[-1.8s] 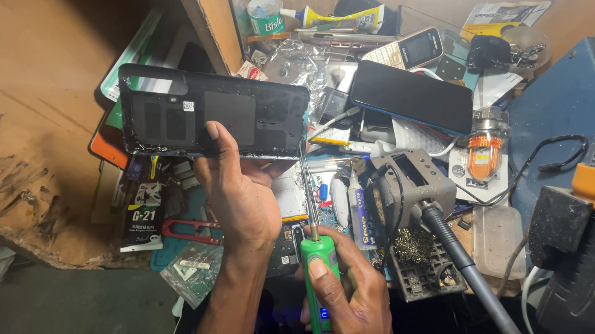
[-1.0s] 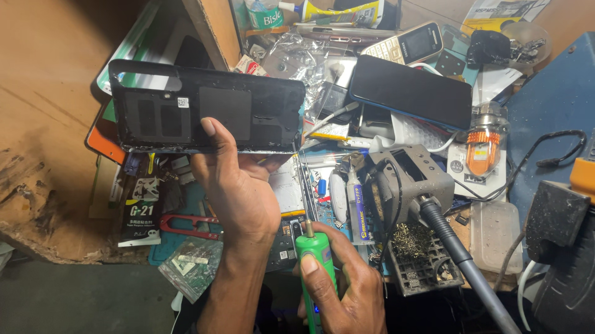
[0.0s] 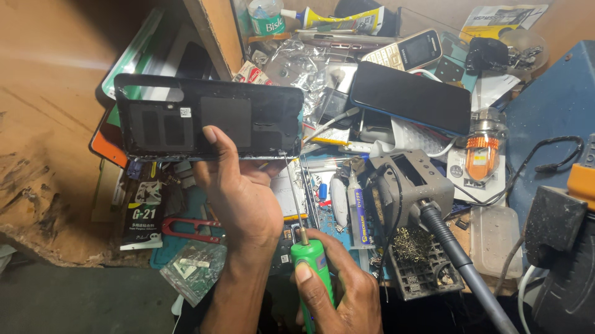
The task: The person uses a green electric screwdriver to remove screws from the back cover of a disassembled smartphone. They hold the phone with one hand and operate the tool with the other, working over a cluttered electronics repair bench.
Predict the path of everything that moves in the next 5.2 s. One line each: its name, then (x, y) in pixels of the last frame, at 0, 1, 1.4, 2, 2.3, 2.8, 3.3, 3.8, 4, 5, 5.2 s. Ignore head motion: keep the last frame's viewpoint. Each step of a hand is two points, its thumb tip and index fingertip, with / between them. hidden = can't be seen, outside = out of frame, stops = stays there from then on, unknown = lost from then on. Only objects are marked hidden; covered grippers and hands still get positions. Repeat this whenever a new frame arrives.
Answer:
black phone back cover: (210, 117) (219, 118) (214, 117) (206, 119) (210, 119) (217, 119) (210, 119) (217, 119) (222, 117) (246, 122) (250, 122)
left hand: (210, 131)/(217, 120) (220, 133)/(225, 124) (213, 132)/(222, 125) (208, 133)/(211, 119) (208, 131)/(217, 120) (217, 133)/(222, 122) (210, 131)/(219, 124) (216, 130)/(228, 128) (222, 135)/(230, 118) (234, 134)/(277, 125) (238, 138)/(274, 125)
right hand: (300, 267)/(303, 238) (309, 264)/(314, 230) (304, 269)/(307, 237) (307, 266)/(309, 235) (309, 264)/(311, 233) (312, 265)/(317, 233) (307, 265)/(310, 235) (300, 277)/(303, 240) (298, 274)/(302, 241) (303, 269)/(309, 235) (310, 268)/(312, 235)

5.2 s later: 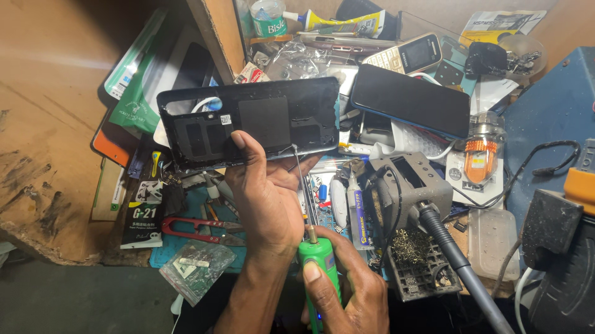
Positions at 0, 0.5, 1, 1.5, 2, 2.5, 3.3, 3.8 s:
black phone back cover: (251, 122) (250, 121) (242, 121) (239, 120) (236, 121) (226, 122) (227, 122) (232, 121)
green electric screwdriver: (318, 265) (323, 263) (329, 261) (326, 262) (333, 259) (328, 263) (328, 263) (332, 260)
left hand: (239, 137)/(275, 124) (237, 135)/(272, 121) (228, 134)/(254, 114) (226, 133)/(254, 112) (222, 133)/(256, 115) (210, 135)/(253, 118) (215, 133)/(256, 119) (226, 130)/(257, 120)
right hand: (309, 267)/(312, 234) (313, 262)/(319, 228) (324, 263)/(327, 228) (317, 263)/(322, 229) (327, 259)/(330, 225) (319, 264)/(326, 227) (319, 264)/(322, 228) (325, 261)/(329, 225)

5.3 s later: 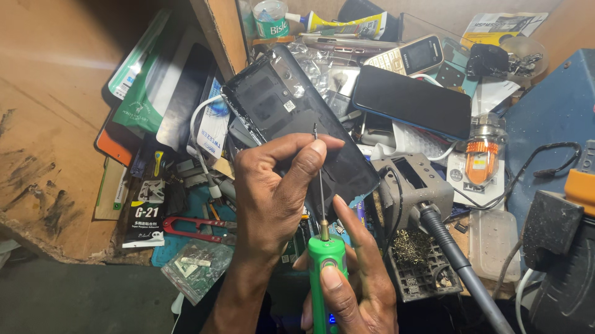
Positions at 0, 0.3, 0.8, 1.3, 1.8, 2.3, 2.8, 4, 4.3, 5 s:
black phone back cover: (300, 127) (316, 138) (318, 138) (301, 134) (286, 135) (284, 135) (316, 148) (280, 107) (286, 113) (282, 112)
green electric screwdriver: (327, 264) (332, 264) (332, 263) (322, 268) (316, 273) (346, 261) (342, 260) (318, 266) (322, 263) (317, 267)
left hand: (321, 143)/(336, 144) (332, 150)/(347, 155) (333, 149)/(347, 160) (313, 140)/(335, 148) (288, 118)/(311, 122) (260, 129)/(309, 144) (251, 114)/(283, 114) (219, 119)/(242, 98) (221, 119)/(247, 101) (220, 117)/(245, 103)
right hand: (330, 267)/(344, 205) (333, 265)/(344, 205) (329, 265)/(342, 211) (318, 271)/(332, 216) (310, 273)/(319, 220) (345, 268)/(359, 214) (339, 269)/(349, 212) (311, 267)/(315, 218) (320, 263)/(319, 223) (312, 269)/(311, 232)

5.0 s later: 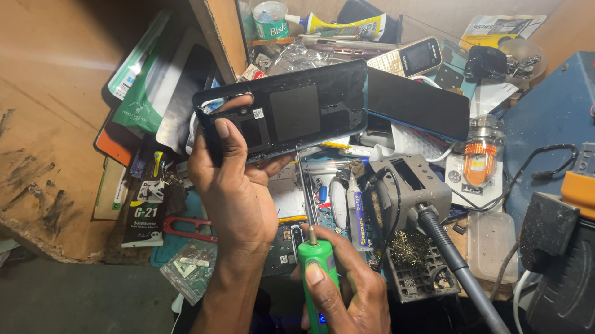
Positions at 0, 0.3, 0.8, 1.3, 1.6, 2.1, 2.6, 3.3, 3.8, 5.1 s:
black phone back cover: (284, 112) (286, 115) (286, 114) (293, 116) (293, 115) (291, 113) (295, 110) (298, 108) (299, 105) (309, 105)
green electric screwdriver: (317, 266) (323, 266) (316, 270) (314, 272) (318, 268) (305, 276) (306, 274) (307, 275) stops
left hand: (222, 116)/(248, 102) (224, 119)/(250, 105) (225, 121)/(249, 103) (231, 122)/(253, 107) (230, 121)/(252, 106) (234, 123)/(254, 106) (233, 123)/(254, 101) (231, 124)/(254, 101) (232, 124)/(256, 100) (209, 132)/(261, 98)
right hand: (312, 269)/(311, 232) (317, 268)/(318, 230) (308, 270)/(310, 234) (306, 274)/(306, 233) (311, 270)/(315, 232) (294, 278)/(295, 238) (300, 280)/(302, 238) (297, 279)/(300, 240) (289, 284)/(294, 240) (293, 287)/(301, 238)

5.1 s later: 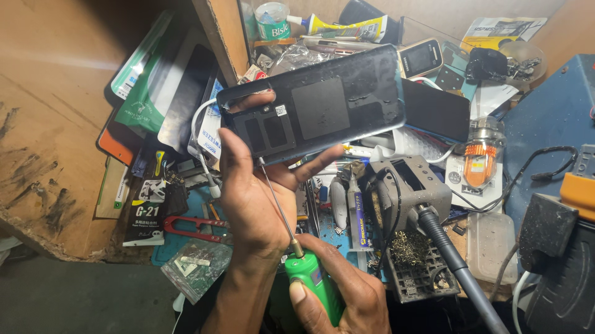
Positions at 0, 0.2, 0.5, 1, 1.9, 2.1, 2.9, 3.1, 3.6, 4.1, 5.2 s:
black phone back cover: (311, 105) (308, 103) (313, 104) (320, 107) (313, 100) (310, 101) (296, 103) (296, 103) (287, 108) (295, 107) (329, 109)
green electric screwdriver: (308, 278) (309, 278) (308, 279) (309, 278) (313, 274) (314, 273) (315, 271) (315, 271) (325, 265) stops
left hand: (212, 131)/(264, 98) (209, 131)/(261, 98) (216, 130)/(265, 98) (229, 128)/(282, 99) (219, 126)/(272, 95) (217, 128)/(269, 96) (202, 127)/(254, 95) (201, 129)/(252, 96) (193, 130)/(242, 101) (224, 125)/(208, 101) (304, 140)/(316, 141)
right hand: (294, 286)/(302, 237) (295, 286)/(301, 238) (294, 288)/(301, 240) (295, 287)/(303, 239) (302, 280)/(307, 235) (304, 279)/(308, 237) (304, 275)/(307, 233) (305, 276)/(309, 234) (314, 266)/(317, 229) (319, 271)/(319, 227) (311, 271)/(315, 225)

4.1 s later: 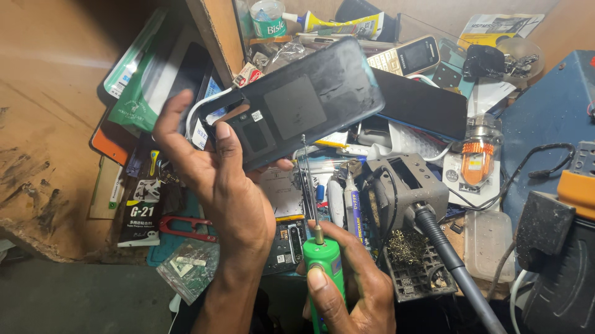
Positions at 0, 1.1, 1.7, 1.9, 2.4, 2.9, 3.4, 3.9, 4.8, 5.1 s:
black phone back cover: (290, 106) (325, 107) (260, 67) (311, 108) (386, 174) (367, 190) (338, 124) (320, 95) (234, 83) (230, 81)
green electric screwdriver: (324, 265) (320, 264) (283, 302) (330, 267) (353, 261) (347, 260) (342, 265) (336, 266) (323, 268) (317, 274)
left hand: (218, 125)/(202, 101) (299, 139)/(312, 139) (227, 97)/(251, 99) (243, 135)/(268, 138) (311, 164)/(311, 192) (178, 114)/(210, 85) (274, 128)/(270, 120) (305, 149)/(288, 89) (189, 112)/(243, 67) (185, 110)/(241, 64)
right hand: (316, 271)/(317, 226) (308, 271)/(313, 224) (272, 311)/(275, 262) (324, 279)/(326, 227) (343, 275)/(363, 216) (337, 276)/(356, 215) (334, 279)/(344, 218) (326, 276)/(333, 222) (316, 267)/(313, 232) (313, 277)/(306, 241)

